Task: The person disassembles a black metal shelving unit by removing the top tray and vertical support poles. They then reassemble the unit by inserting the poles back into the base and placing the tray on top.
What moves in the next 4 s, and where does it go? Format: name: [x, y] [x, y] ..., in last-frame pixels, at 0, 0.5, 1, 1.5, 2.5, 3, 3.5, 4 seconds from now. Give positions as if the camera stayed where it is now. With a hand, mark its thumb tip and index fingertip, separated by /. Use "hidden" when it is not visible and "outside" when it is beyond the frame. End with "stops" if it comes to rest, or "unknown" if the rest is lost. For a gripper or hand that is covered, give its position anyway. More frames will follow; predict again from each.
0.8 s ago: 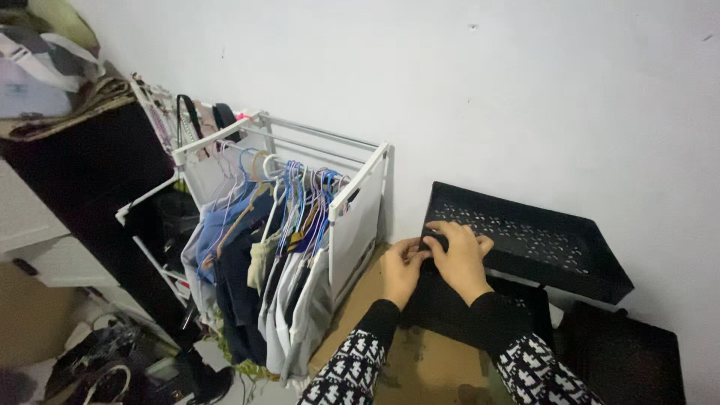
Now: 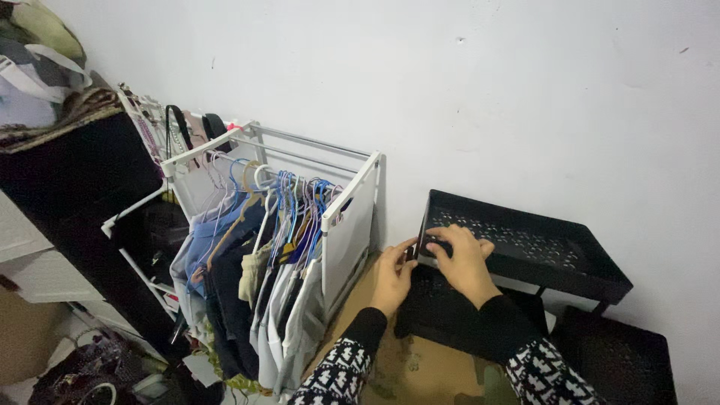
black perforated shelf tray: [520, 245] [512, 244] [520, 243] [530, 239] [546, 234] [543, 235] [552, 238] [556, 237]
black support pole: [599, 309] hidden hidden hidden hidden [563, 284] [582, 284] [567, 273]
left hand: [413, 264]/[415, 241] [419, 266]/[407, 231] [488, 262]/[480, 228] [599, 259]/[580, 234] [644, 268]/[608, 250] [624, 268]/[605, 254] [627, 268]/[613, 261] [629, 265]/[617, 252]
right hand: [427, 245]/[429, 234] [428, 257]/[425, 244] [502, 243]/[508, 233] [589, 243]/[592, 235] [571, 245]/[556, 236] [556, 246]/[545, 244] [576, 243]/[555, 240] [558, 247]/[548, 249]

